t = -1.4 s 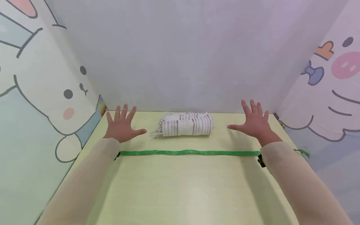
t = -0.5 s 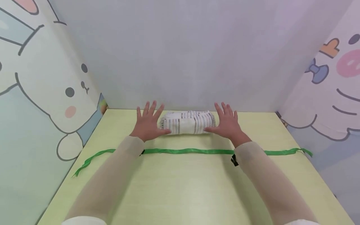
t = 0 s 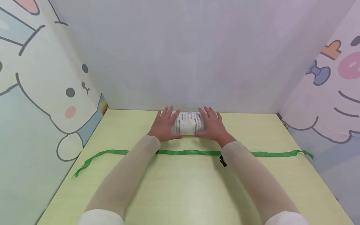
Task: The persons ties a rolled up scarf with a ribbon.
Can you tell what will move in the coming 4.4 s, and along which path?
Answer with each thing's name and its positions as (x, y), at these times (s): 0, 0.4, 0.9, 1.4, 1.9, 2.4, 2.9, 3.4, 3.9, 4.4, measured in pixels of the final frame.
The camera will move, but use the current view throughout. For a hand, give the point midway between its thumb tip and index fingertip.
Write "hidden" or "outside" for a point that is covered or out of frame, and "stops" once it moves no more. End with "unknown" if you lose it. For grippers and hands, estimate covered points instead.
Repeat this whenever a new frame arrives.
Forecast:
right hand: (197, 122) (196, 122) (197, 124) (196, 124) (197, 124) (198, 123) (198, 121) (201, 125) (204, 129) (207, 131)

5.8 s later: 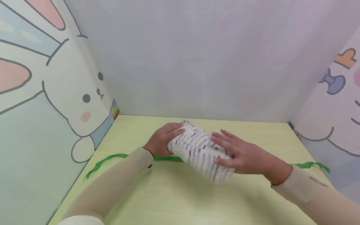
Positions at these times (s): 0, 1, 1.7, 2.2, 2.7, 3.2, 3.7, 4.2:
rolled white striped scarf: (199, 150) (197, 151) (194, 141) (196, 143) (194, 150) (195, 154) (197, 155) (197, 156)
left hand: (183, 141) (188, 139) (175, 122) (179, 119) (185, 124) (188, 128) (192, 130) (192, 132)
right hand: (218, 165) (207, 175) (200, 166) (199, 169) (196, 175) (199, 180) stops

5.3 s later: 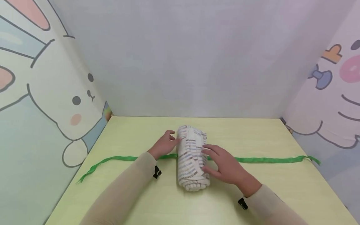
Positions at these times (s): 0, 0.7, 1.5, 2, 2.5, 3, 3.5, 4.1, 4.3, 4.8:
green ribbon: (174, 156) (174, 156) (173, 155) (172, 156) (173, 154) (172, 154) (170, 153) (172, 148) (173, 148) (176, 146)
left hand: (177, 136) (177, 148) (175, 155) (173, 160) (171, 158) (166, 158) (157, 151) (167, 143) (170, 142) (177, 145)
right hand: (202, 162) (207, 151) (210, 157) (214, 162) (215, 162) (218, 156) (223, 152) (215, 144) (212, 142) (207, 144)

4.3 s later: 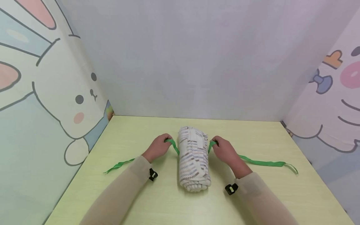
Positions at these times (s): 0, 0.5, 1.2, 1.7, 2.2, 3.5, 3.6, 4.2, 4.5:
green ribbon: (176, 148) (179, 146) (182, 147) (179, 143) (178, 138) (177, 144) (177, 143) (182, 137) (203, 139)
left hand: (172, 143) (179, 146) (179, 155) (185, 146) (182, 140) (173, 134) (173, 133) (182, 128) (187, 128)
right hand: (213, 144) (209, 145) (209, 155) (207, 149) (203, 145) (220, 137) (220, 135) (212, 127) (205, 133)

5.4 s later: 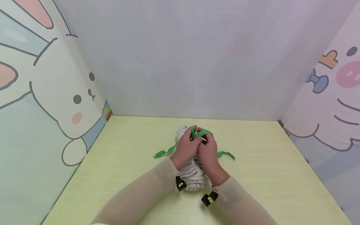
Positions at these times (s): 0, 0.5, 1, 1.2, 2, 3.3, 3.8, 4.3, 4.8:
green ribbon: (196, 134) (196, 131) (192, 130) (192, 131) (191, 138) (190, 143) stops
left hand: (199, 130) (198, 128) (192, 130) (188, 132) (173, 133) (135, 120) (121, 123) (116, 136) (119, 141)
right hand: (198, 134) (195, 136) (198, 135) (198, 135) (212, 133) (240, 128) (251, 130) (253, 137) (251, 140)

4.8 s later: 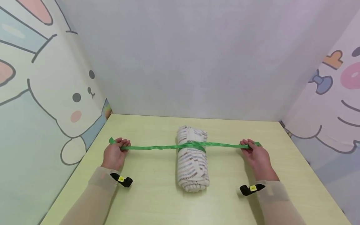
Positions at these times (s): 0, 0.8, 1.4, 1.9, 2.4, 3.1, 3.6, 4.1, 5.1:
left hand: (119, 140) (116, 140) (154, 140) (176, 146) (179, 150) (176, 147) (175, 150) (171, 151) (155, 147)
right hand: (252, 140) (247, 140) (220, 143) (206, 143) (205, 144) (208, 142) (210, 147) (213, 150) (220, 146)

